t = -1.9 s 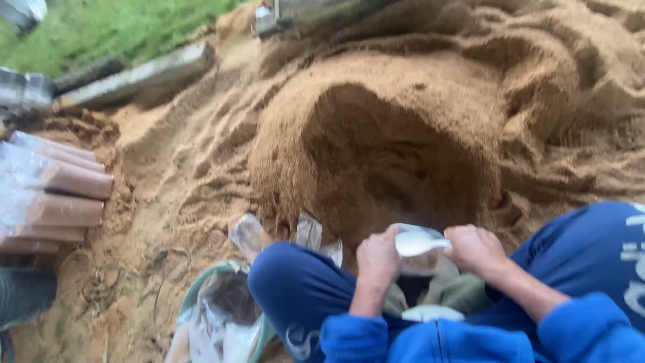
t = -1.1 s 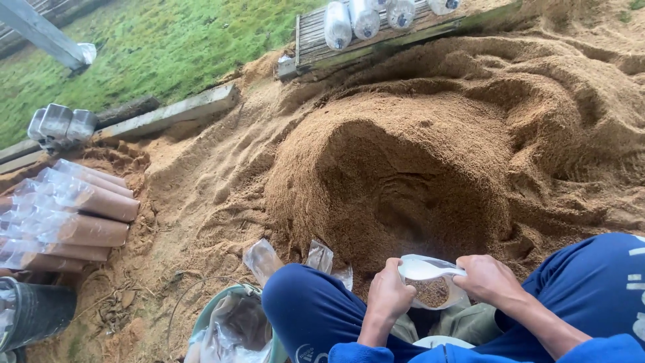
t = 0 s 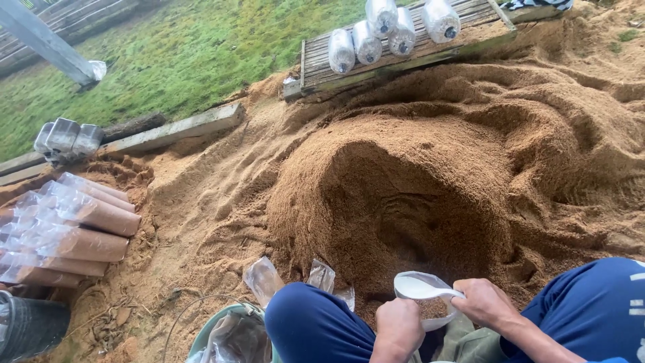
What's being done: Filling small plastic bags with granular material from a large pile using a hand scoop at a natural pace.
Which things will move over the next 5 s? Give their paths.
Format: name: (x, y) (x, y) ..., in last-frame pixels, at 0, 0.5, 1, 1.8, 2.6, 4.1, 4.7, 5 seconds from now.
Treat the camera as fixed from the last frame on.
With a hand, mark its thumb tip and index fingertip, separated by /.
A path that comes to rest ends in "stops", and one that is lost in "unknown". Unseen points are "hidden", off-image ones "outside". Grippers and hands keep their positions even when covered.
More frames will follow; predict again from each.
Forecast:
white plastic scoop: (424, 289) (427, 291) (426, 289) (428, 286) (443, 240) (416, 225) (437, 242) (445, 277)
clear plastic bag with granules: (425, 305) (428, 306) (431, 308) (432, 308) (435, 304) (441, 299) (428, 288) (434, 297)
left hand: (410, 322)/(407, 323) (408, 306)/(393, 317) (401, 312)/(394, 316) (406, 312)/(398, 313) (411, 312)/(400, 316) (431, 311)/(423, 317) (402, 294)/(403, 302) (406, 298)/(403, 304)
right hand: (459, 296)/(461, 308) (461, 297)/(460, 310) (456, 294)/(458, 303) (459, 293)/(461, 301) (472, 255)/(467, 268) (427, 231)/(425, 239) (462, 253)/(455, 256) (477, 293)/(473, 287)

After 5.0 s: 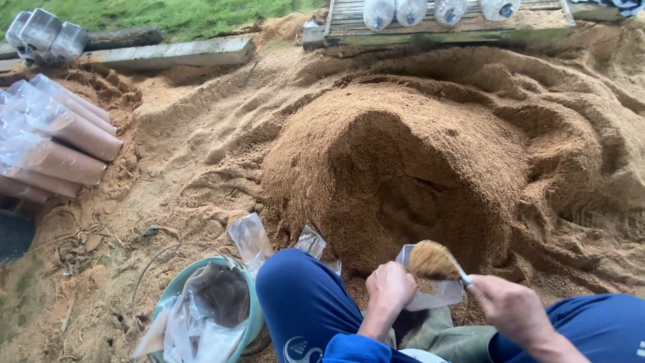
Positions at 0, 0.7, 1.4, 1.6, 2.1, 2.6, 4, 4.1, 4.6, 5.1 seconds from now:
white plastic scoop: (445, 266) (454, 242) (430, 236) (429, 237) (440, 228) (457, 260) (439, 253) (434, 251) (426, 245) (445, 245)
left hand: (403, 279)/(398, 285) (403, 282)/(403, 290) (411, 281)/(407, 288) (412, 279)/(406, 287) (408, 281)/(409, 290) (403, 283)/(400, 290) (408, 284)/(405, 291) (411, 285)/(406, 292) (409, 287)/(405, 293) (401, 291)/(401, 299)
right hand: (476, 287)/(473, 281) (476, 253)/(472, 262) (433, 237)/(432, 240) (434, 238)/(431, 242) (457, 242)/(451, 245) (482, 277)/(471, 277) (452, 261)/(449, 259) (444, 258)/(440, 259) (443, 255)/(436, 258) (468, 258)/(460, 260)

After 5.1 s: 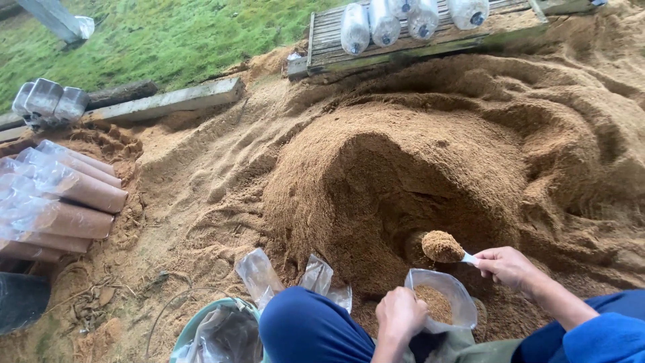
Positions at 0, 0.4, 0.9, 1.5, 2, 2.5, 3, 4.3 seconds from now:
white plastic scoop: (453, 252) (461, 272) (458, 273) (474, 261) (449, 257) (433, 250) (446, 244) hidden
right hand: (477, 264)/(470, 266) (495, 288)/(481, 288) (499, 288)/(495, 290) (490, 270)/(492, 277) (455, 260)/(456, 261) (444, 256)/(443, 256) (464, 255)/(457, 255) (432, 311)/(437, 312)

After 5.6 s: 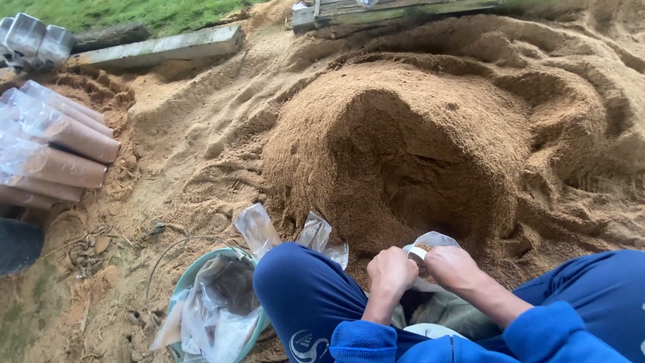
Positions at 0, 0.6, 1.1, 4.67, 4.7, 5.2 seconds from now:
white plastic scoop: (418, 253) (424, 263) (436, 268) (428, 269) (428, 270) (432, 263)
clear plastic bag with granules: (431, 254) (432, 261) (434, 268) (417, 266) (417, 267) (427, 263)
left hand: (405, 265)/(401, 270) (407, 265)/(402, 270) (405, 259)/(398, 268) (545, 329)/(542, 306) (545, 329)/(542, 306) (414, 258)/(394, 246)
right hand: (432, 262)/(431, 263) (446, 272)/(445, 276) (457, 294)/(453, 297) (443, 297)/(453, 301) (443, 298)/(452, 301) (445, 289)/(453, 290)

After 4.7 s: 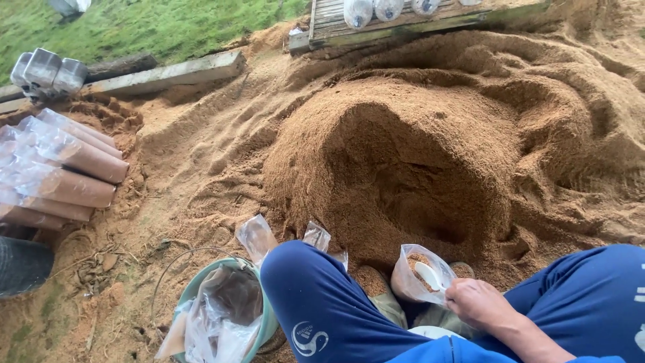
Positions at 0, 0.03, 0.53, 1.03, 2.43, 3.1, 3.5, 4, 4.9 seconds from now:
white plastic scoop: (430, 277) (430, 278) (433, 270) (466, 233) (427, 223) (423, 214) (435, 212) (451, 221) (424, 271)
clear plastic bag with granules: (419, 274) (419, 275) (427, 270) (435, 275) hidden (434, 272) (435, 274) (436, 272) (429, 262)
left hand: (524, 316)/(521, 295) (524, 316)/(521, 295) (415, 265)/(394, 254) (413, 271)/(397, 267) unknown
right hand: (446, 304)/(456, 308) (446, 305)/(456, 308) (447, 296)/(455, 297) (513, 242)/(493, 229) (435, 228)/(432, 230) (434, 223)/(429, 221) (455, 224)/(448, 222) (480, 238)/(469, 234) (444, 281)/(447, 286)

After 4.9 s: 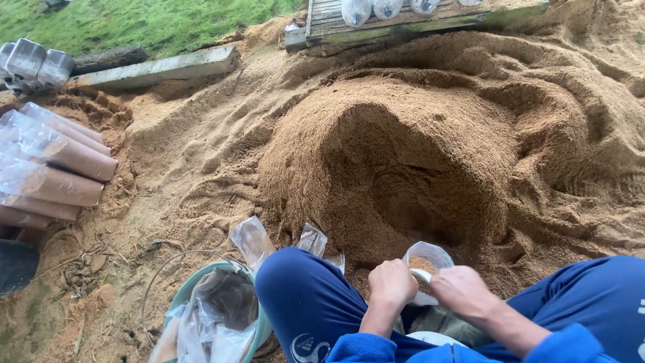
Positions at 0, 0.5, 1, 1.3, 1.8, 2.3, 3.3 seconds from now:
white plastic scoop: (421, 274) (418, 279) (420, 273) (415, 287) (429, 278) (438, 271) (432, 273)
clear plastic bag with granules: (426, 266) (427, 269) (430, 278) (428, 273) (431, 281) (431, 279) (430, 285)
left hand: (407, 283)/(397, 282) (401, 286)/(394, 287) (400, 292)/(393, 292) (402, 291)/(396, 290) (409, 286)/(392, 294) (400, 284)/(392, 287) (410, 298)/(397, 294)
right hand: (442, 285)/(444, 289) (434, 292)/(438, 294) (428, 283)/(433, 291) (422, 293)/(427, 294) (455, 294)/(454, 297) (464, 287)/(462, 288) (457, 282)/(452, 284)

